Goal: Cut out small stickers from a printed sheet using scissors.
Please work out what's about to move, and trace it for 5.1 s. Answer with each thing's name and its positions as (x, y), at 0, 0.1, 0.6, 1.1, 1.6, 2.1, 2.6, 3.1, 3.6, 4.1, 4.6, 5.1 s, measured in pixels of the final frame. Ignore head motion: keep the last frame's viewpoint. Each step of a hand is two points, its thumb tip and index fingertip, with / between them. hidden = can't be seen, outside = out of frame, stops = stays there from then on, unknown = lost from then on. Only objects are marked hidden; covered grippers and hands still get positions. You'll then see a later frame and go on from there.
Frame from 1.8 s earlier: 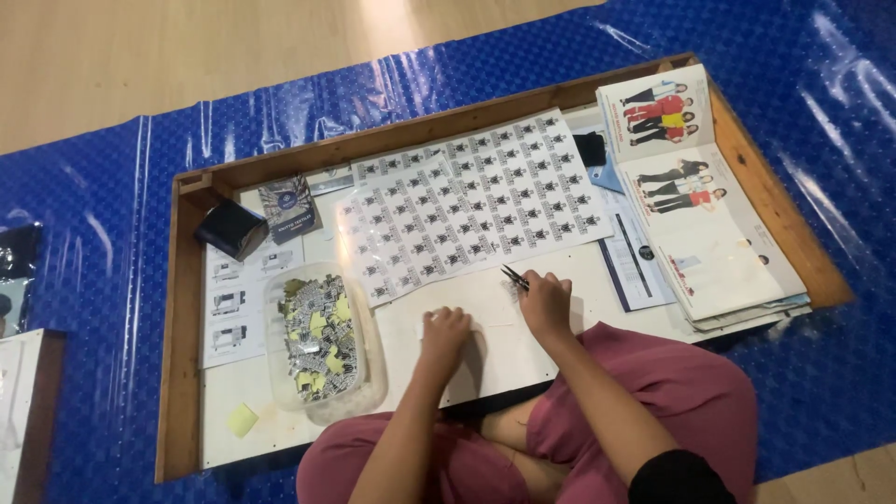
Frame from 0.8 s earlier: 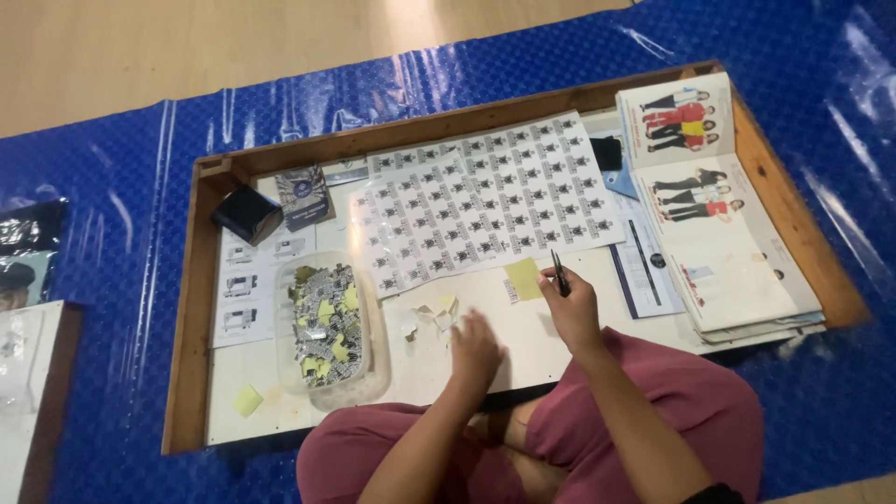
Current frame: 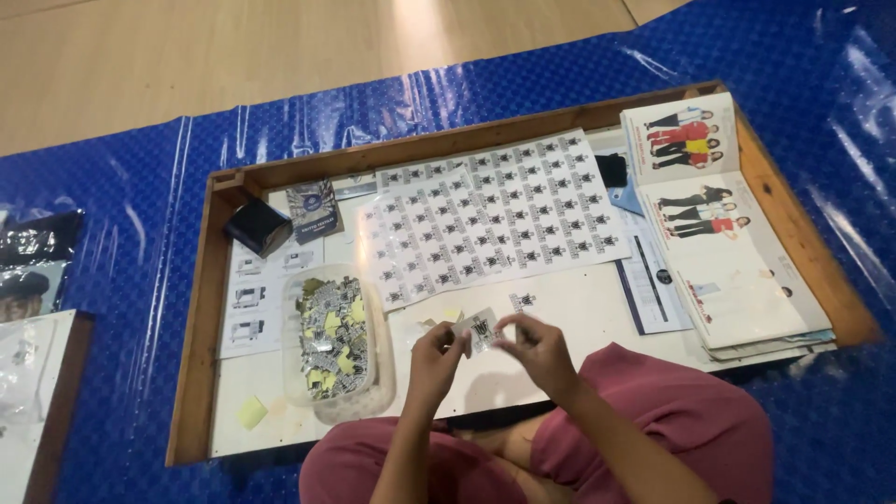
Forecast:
small black scissors (thread snips): (521, 333) (531, 313) (540, 311) (539, 311) (540, 314) (538, 311) (544, 316) (526, 321) (518, 325) (538, 326) (492, 352) (494, 353)
grey square logo sticker with yellow backing: (479, 330) (484, 332) (500, 323) (501, 325) (501, 324) (495, 320) (504, 323) (496, 345) (481, 322) (504, 327) (463, 314) (488, 323)
left hand: (467, 330)/(464, 355) (472, 332)/(466, 353) (494, 341)/(499, 326) (488, 339)/(487, 317) (490, 341)/(492, 343) (488, 338)/(487, 358) (498, 344)/(492, 352) (504, 354)/(498, 368) (485, 342)/(477, 339) (500, 351)/(495, 355) (464, 338)/(459, 351) (488, 348)/(482, 360)
right hand: (493, 346)/(497, 333) (501, 326)/(504, 317) (514, 316)/(518, 316) (516, 316)/(517, 319) (515, 319)/(519, 323) (526, 315)/(517, 313) (518, 321)/(527, 325) (502, 337)/(519, 341) (522, 315)/(508, 341) (507, 332)/(525, 346) (499, 339)/(491, 371) (498, 343)/(501, 369)

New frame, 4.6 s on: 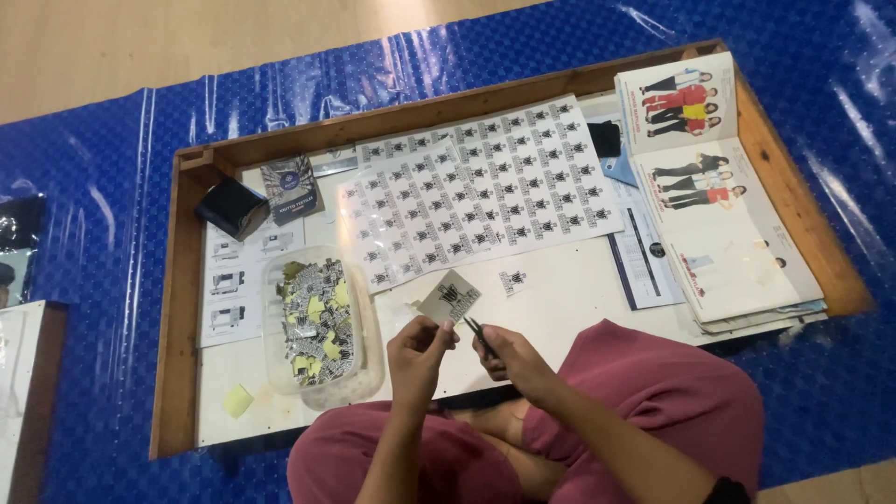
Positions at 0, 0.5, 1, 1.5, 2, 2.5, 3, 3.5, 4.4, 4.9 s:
grey square logo sticker with yellow backing: (449, 298) (475, 308) stops
left hand: (450, 323)/(445, 338) (475, 333)/(470, 346) stops
right hand: (487, 323)/(479, 356) (486, 327)/(490, 353) (486, 326)/(493, 352) stops

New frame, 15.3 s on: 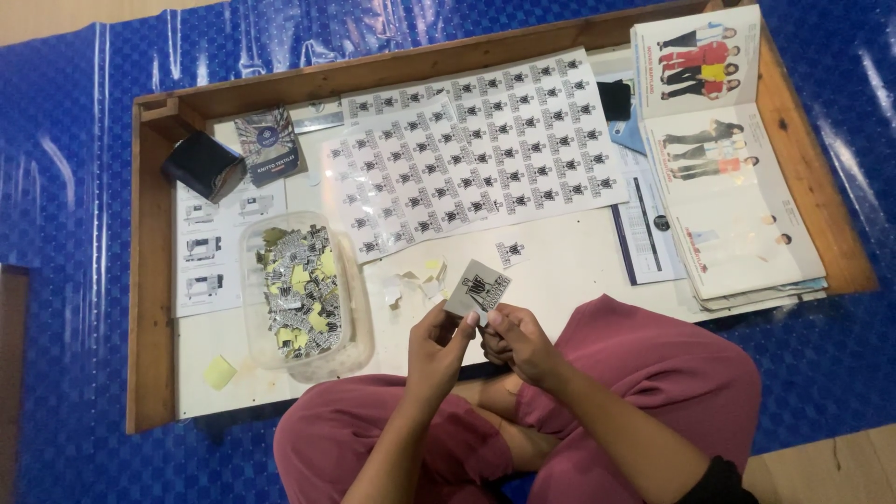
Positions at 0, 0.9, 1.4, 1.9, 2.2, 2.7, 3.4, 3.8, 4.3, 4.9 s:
small black scissors (thread snips): (484, 309) (516, 289) (516, 291) (516, 291) (525, 275) (481, 306) (484, 306) stops
grey square logo sticker with yellow backing: (477, 291) (466, 286) (479, 295) (481, 294) (471, 288) (460, 285) (469, 286) (469, 288) stops
left hand: (477, 314)/(475, 323) (465, 309)/(464, 310) (474, 314)/(469, 314) (468, 310)/(463, 302) (463, 307)/(456, 308) (455, 303)/(452, 303) (465, 305)/(463, 307) (462, 306)/(465, 306) (474, 308)/(473, 311) (472, 308)/(471, 314)
right hand: (491, 308)/(492, 330) (497, 308)/(499, 304) (489, 302)/(496, 304) (488, 302)/(496, 304) (516, 284)/(513, 299) (489, 303)/(500, 336) (487, 300)/(496, 334) stops

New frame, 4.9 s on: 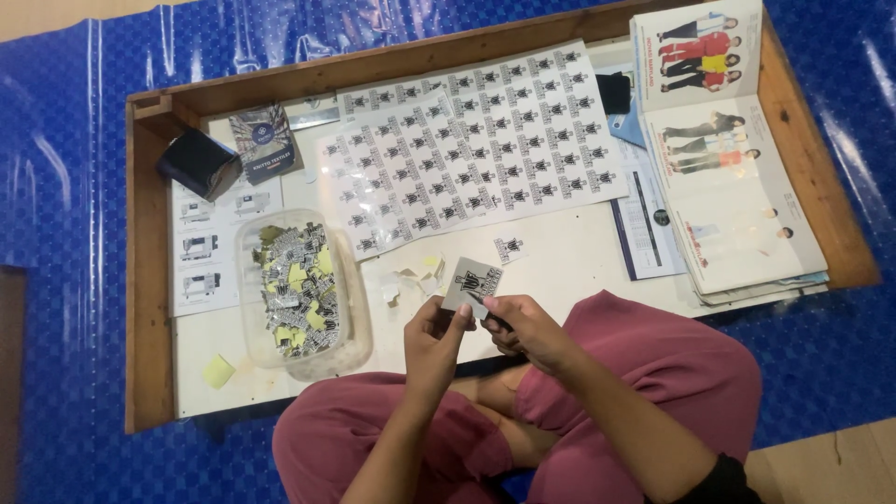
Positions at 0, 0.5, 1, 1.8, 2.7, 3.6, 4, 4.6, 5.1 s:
small black scissors (thread snips): (484, 307) (486, 305) (485, 303) (489, 305) (493, 322) (500, 331) (495, 321) (488, 321) (487, 325)
grey square logo sticker with yellow backing: (472, 287) (477, 289) (476, 291) (476, 293) (479, 309) (474, 325) (473, 307) (464, 307) (466, 310)
left hand: (468, 305)/(468, 311) (472, 306)/(472, 314) (472, 308)/(472, 316) (473, 314)/(458, 299) (473, 324)/(470, 340) (473, 325)/(473, 340) (469, 321)/(480, 319) (469, 323)/(476, 332) (472, 325)/(477, 328)
right hand: (484, 296)/(493, 327) (487, 293)/(492, 325) (486, 298)/(495, 328) (494, 305)/(496, 328) (497, 318)/(504, 342) (498, 335)/(470, 337) (486, 331)/(484, 332) (493, 321)/(497, 347) (492, 330)/(479, 343)

